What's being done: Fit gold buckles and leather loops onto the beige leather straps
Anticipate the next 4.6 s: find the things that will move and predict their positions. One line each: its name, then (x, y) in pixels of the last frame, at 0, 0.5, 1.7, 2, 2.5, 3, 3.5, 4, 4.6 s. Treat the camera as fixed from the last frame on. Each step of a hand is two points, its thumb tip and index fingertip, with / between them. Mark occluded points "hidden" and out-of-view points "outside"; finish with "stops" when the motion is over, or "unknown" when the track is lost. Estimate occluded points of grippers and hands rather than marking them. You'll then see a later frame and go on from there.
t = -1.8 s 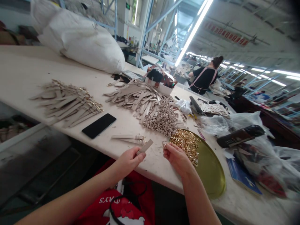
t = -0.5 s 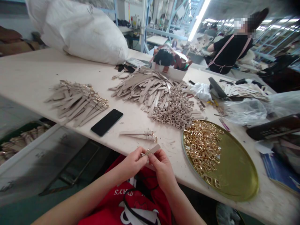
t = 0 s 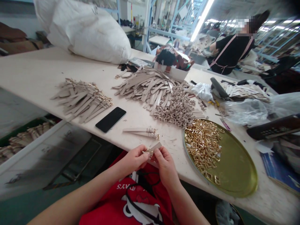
beige leather strap: (153, 149) (153, 155) (156, 154) (157, 146) (154, 141) (150, 137) (149, 141) (152, 144) (146, 149)
gold buckle: (150, 151) (150, 157) (151, 152) (153, 144) hidden hidden hidden hidden (152, 153)
small beige leather loop: hidden hidden hidden hidden hidden (161, 136) (156, 141) (155, 143) (152, 151)
left hand: (152, 154)/(148, 157) (151, 158)/(148, 164) (153, 157)/(149, 161) (156, 150)/(153, 149) (155, 142)/(154, 145) (152, 140)/(151, 144) (151, 145)/(150, 149) (153, 146)/(153, 151) (149, 151)/(147, 146)
right hand: (155, 149)/(153, 153) (155, 156)/(154, 158) (155, 155)/(156, 156) (157, 148)/(157, 152) (179, 122)/(178, 123) (160, 137)/(161, 134) (158, 139)/(160, 143) (156, 143)/(156, 142) (153, 150)/(150, 151)

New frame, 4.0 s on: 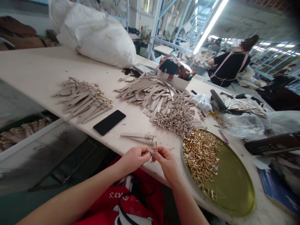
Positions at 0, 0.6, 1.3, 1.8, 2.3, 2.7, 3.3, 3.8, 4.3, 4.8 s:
beige leather strap: (150, 152) (143, 158) (141, 170) (143, 173) (141, 175) (142, 176) (141, 179) (141, 175) (144, 168) (142, 131)
gold buckle: hidden (149, 161) (155, 168) (155, 171) (154, 172) (153, 174) (153, 178) (155, 175) (151, 167) hidden
small beige leather loop: (153, 151) (150, 160) (147, 169) (148, 172) (147, 173) (147, 175) (146, 178) (147, 175) hidden hidden
left hand: (150, 155)/(151, 160) (147, 160)/(145, 154) (145, 177)/(143, 172) (149, 175)/(147, 173) (148, 173)/(146, 173) (147, 176)/(138, 187) (145, 186)/(138, 191) (145, 182)/(139, 185) (146, 168)/(141, 176) (148, 123)/(145, 125)
right hand: (154, 152)/(154, 151) (151, 159)/(147, 159) (150, 168)/(151, 164) (151, 172)/(149, 172) (150, 173)/(148, 173) (150, 174)/(149, 174) (150, 178)/(148, 177) (151, 174)/(149, 174) (148, 167)/(145, 166) (149, 129)/(146, 130)

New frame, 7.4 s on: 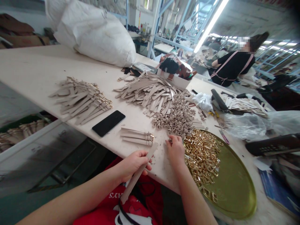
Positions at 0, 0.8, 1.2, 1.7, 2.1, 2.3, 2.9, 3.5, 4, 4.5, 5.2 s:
beige leather strap: (140, 171) (150, 161) (150, 165) (152, 149) (157, 150) (161, 147) (145, 157) (149, 153) (155, 156) (154, 159) (155, 165)
small beige leather loop: (169, 140) (159, 155) (154, 164) hidden hidden hidden hidden hidden hidden hidden hidden
gold buckle: hidden hidden hidden hidden (188, 141) (170, 155) (152, 166) (153, 159) (151, 155) (150, 161) (150, 167)
left hand: (151, 161)/(151, 161) (149, 165)/(148, 172) (149, 167)/(146, 172) (151, 153)/(149, 159) (156, 152)/(153, 157) (164, 153)/(159, 157) (151, 169)/(150, 168) (150, 160)/(150, 164) (150, 161)/(150, 163) (154, 162)/(148, 164) (153, 170)/(149, 173)
right hand: (169, 140)/(169, 137) (163, 157)/(160, 150) (156, 166)/(157, 152) (185, 152)/(183, 150) (189, 146)/(188, 147) (177, 156)/(173, 155) (157, 172)/(155, 158) (157, 162)/(157, 155) (153, 158)/(153, 159) (156, 158)/(154, 162) (159, 164)/(156, 169)

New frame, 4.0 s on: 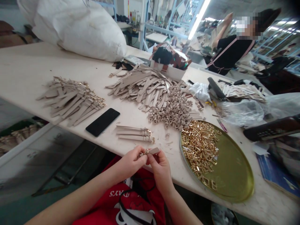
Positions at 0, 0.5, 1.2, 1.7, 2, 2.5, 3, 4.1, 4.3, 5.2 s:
beige leather strap: (151, 152) (150, 155) (150, 161) (150, 161) (152, 159) (152, 157) (152, 148) (144, 164) (144, 160) (146, 153)
gold buckle: (147, 151) (146, 157) (146, 163) (146, 163) (147, 161) (145, 155) (145, 150) (140, 164) (139, 162) (155, 150)
small beige leather loop: hidden hidden hidden hidden hidden hidden hidden (151, 165) (148, 166) (153, 151)
left hand: (146, 157)/(147, 159) (149, 158)/(144, 160) (149, 167)/(145, 170) (148, 167)/(144, 170) (150, 165)/(146, 168) (151, 160)/(143, 163) (153, 149)/(153, 142) (141, 167)/(145, 158) (144, 165)/(145, 158) (148, 158)/(144, 157)
right hand: (149, 154)/(149, 154) (152, 153)/(150, 158) (154, 159)/(152, 165) (150, 165)/(150, 165) (152, 161)/(150, 161) (151, 159)/(151, 160) (168, 135)/(167, 135) (155, 164)/(149, 163) (152, 162)/(149, 164) (152, 152)/(156, 155)

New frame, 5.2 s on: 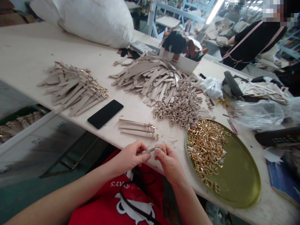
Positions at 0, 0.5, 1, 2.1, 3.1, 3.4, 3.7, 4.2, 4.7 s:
beige leather strap: (149, 151) (149, 160) (145, 168) hidden hidden hidden hidden hidden hidden
gold buckle: (159, 149) (162, 157) (157, 170) hidden hidden hidden hidden hidden hidden
small beige leather loop: (157, 149) (154, 161) (149, 168) hidden hidden hidden hidden hidden hidden
pair of buckled beige straps: (138, 132) (138, 132) (138, 132) (95, 89) hidden hidden hidden hidden hidden
left hand: (151, 157)/(147, 154) (151, 166)/(150, 162) (149, 177)/(153, 166) (89, 88)/(94, 87) (85, 84)/(83, 74) (81, 68)/(83, 64) (144, 95)/(139, 95) (135, 119)/(134, 123) (139, 121)/(136, 121)
right hand: (156, 151)/(160, 154) (156, 157)/(159, 155) (152, 170)/(153, 167) (149, 134)/(150, 129) unknown

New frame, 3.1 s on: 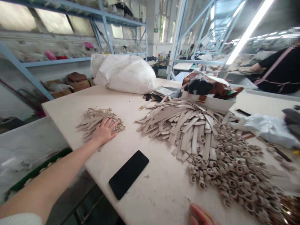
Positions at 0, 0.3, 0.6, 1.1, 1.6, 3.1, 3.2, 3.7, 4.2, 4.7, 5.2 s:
beige leather strap: hidden hidden hidden (164, 184) (165, 191) outside outside outside outside outside outside
beige leather strap: hidden hidden hidden (170, 159) (173, 163) (171, 174) stops
small beige leather loop: hidden hidden hidden hidden hidden (225, 197) (223, 201) (220, 212) outside outside outside
left hand: (116, 132)/(116, 122) (115, 118)/(117, 114) (175, 147)/(169, 144) (168, 185)/(166, 191) (173, 193)/(168, 189) outside outside outside outside outside outside

